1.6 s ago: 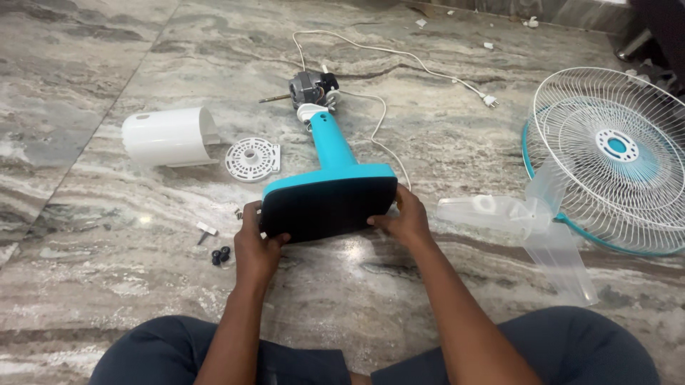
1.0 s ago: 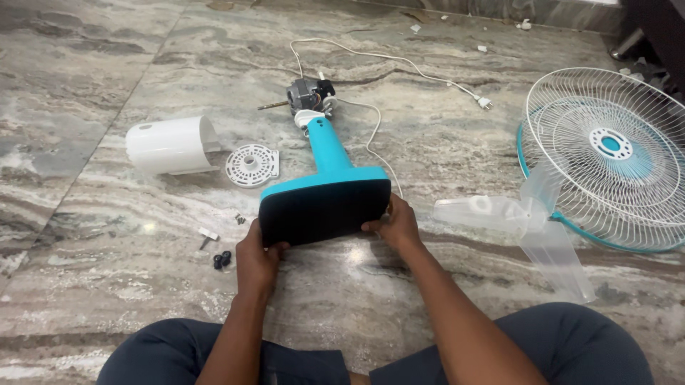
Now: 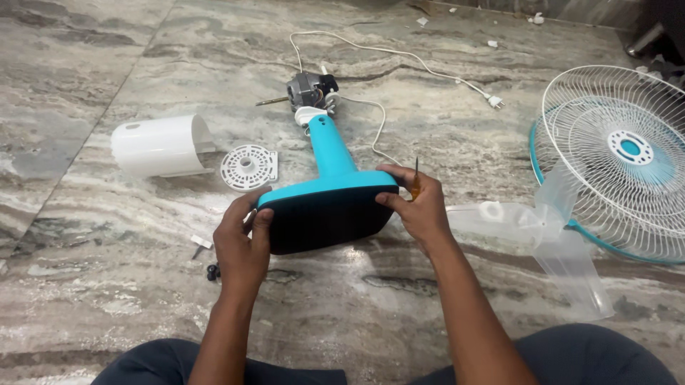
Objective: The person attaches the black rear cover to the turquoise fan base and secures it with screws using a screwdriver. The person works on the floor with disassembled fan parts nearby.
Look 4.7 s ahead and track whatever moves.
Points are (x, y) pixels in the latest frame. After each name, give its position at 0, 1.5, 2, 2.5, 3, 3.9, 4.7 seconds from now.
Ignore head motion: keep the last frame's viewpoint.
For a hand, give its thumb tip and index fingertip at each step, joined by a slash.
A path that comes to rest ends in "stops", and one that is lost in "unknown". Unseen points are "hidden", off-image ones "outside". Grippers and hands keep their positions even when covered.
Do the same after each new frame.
yellow-handled screwdriver: (415, 184) (408, 184) (413, 195) (389, 219) (388, 218) (388, 215) (411, 187)
left hand: (268, 204)/(263, 186) (264, 200)/(267, 187) (275, 246)/(254, 200) (278, 247)/(264, 214) (275, 247)/(262, 215) (276, 246)/(263, 208) (267, 209)/(263, 190)
right hand: (374, 199)/(379, 168) (372, 205)/(383, 173) (377, 218)/(394, 185) (366, 233)/(374, 219) (365, 233)/(370, 209) (358, 233)/(369, 212) (375, 197)/(383, 171)

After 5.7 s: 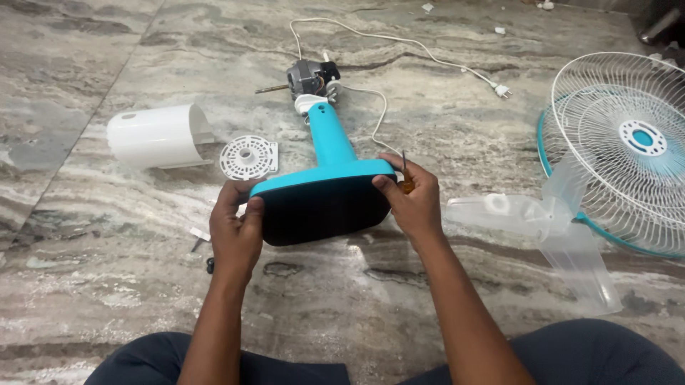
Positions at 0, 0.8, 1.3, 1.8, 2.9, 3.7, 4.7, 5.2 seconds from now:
yellow-handled screwdriver: (406, 179) (399, 205) (436, 196) (305, 303) (316, 324) stops
left hand: (261, 194)/(261, 182) (280, 242)/(265, 207) (220, 236)/(216, 224) (233, 255)/(234, 245) (228, 258)/(219, 257) (232, 261)/(206, 253) (236, 235)/(243, 240) (253, 257)/(246, 254)
right hand: (372, 176)/(379, 156) (370, 222)/(376, 208) (402, 186)/(406, 180) (286, 319)/(288, 312) (313, 337)/(314, 332) stops

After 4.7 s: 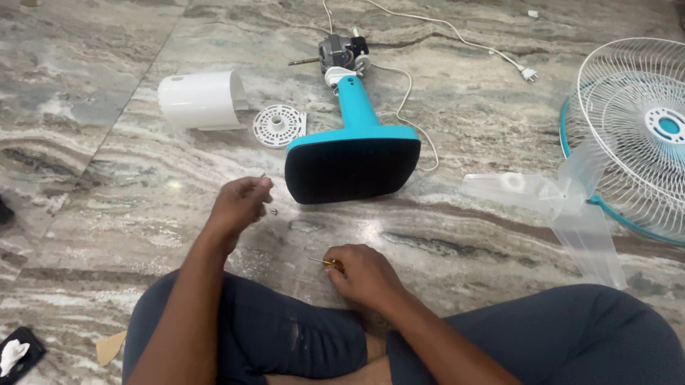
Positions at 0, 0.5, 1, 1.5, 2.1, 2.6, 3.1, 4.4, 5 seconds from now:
yellow-handled screwdriver: (331, 263) (330, 264) (330, 262) (332, 262) (363, 219) (356, 206) (376, 195) (372, 203) (372, 202)
left hand: (264, 184)/(269, 190) (277, 208)/(271, 205) (278, 205)/(272, 204) (277, 200)/(271, 200) (323, 205)/(328, 216) (335, 201)/(338, 201) (343, 208)/(339, 195) stops
right hand: (328, 272)/(328, 265) (329, 273)/(329, 267) (327, 271)/(328, 266) (330, 271)/(330, 266) (340, 219)/(342, 217) (333, 204)/(340, 200) (351, 194)/(352, 193) (347, 202)/(347, 198) (346, 201)/(347, 199)

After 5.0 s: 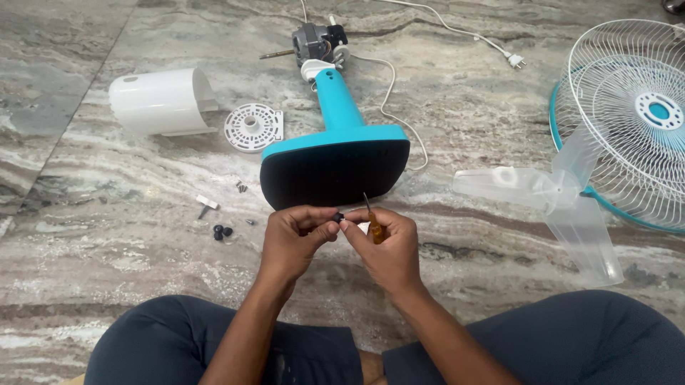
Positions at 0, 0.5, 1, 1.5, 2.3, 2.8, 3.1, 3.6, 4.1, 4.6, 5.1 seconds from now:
yellow-handled screwdriver: (374, 224) (368, 230) (375, 220) (372, 226) (369, 233) (326, 171) (324, 173) (319, 183) (321, 179) (325, 175) (332, 168)
black rubber foot: (337, 217) (335, 214) (340, 217) (340, 221) (336, 227) (289, 166) (290, 164) stops
left hand: (339, 224)/(338, 212) (334, 219)/(335, 210) (335, 219)/(339, 215) (336, 223)/(338, 220) (266, 176)/(257, 158) (271, 166)/(267, 144) (276, 163)/(275, 145) (278, 162)/(276, 144) (280, 164)/(278, 145) (283, 165)/(278, 147) (288, 171)/(278, 147)
right hand: (344, 223)/(344, 220) (345, 224)/(342, 215) (342, 223)/(348, 217) (341, 228)/(344, 218) (336, 229)/(339, 220) (292, 174)/(297, 162) (293, 172)/(297, 161) (297, 175)/(297, 162) (295, 172)/(297, 160) (294, 169)/(301, 163) (300, 169)/(305, 166)

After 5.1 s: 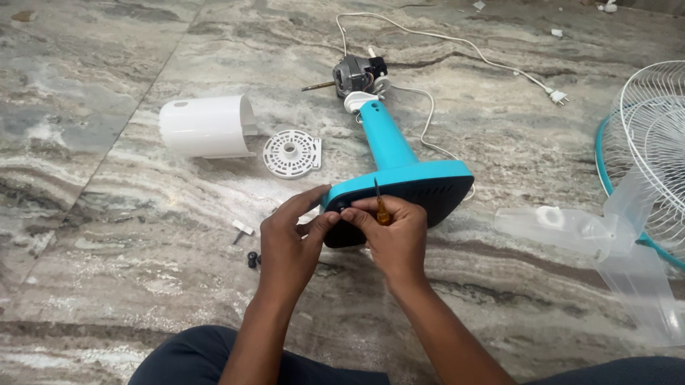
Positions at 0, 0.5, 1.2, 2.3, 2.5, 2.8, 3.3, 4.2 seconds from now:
yellow-handled screwdriver: (381, 209) (406, 214) (377, 256) (371, 250) (376, 251) (379, 252) (375, 249) (371, 247)
right hand: (348, 209)/(352, 205) (388, 226)/(404, 179) (374, 263)/(382, 250) (371, 264)/(374, 252) (375, 261)/(380, 240) (376, 262)/(385, 246) (372, 259)/(378, 246) (374, 255)/(376, 247)

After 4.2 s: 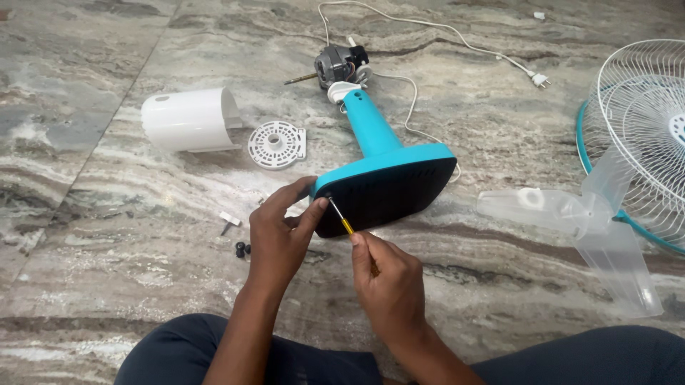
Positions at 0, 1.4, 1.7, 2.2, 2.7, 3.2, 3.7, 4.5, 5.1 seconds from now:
right hand: (352, 238)/(354, 232) (352, 249)/(355, 230) (346, 246)/(352, 230) (346, 245)/(342, 243) (346, 248)/(351, 240) (351, 244)/(361, 229) (346, 251)/(356, 232) (359, 250)/(362, 233) (346, 249)/(344, 241)

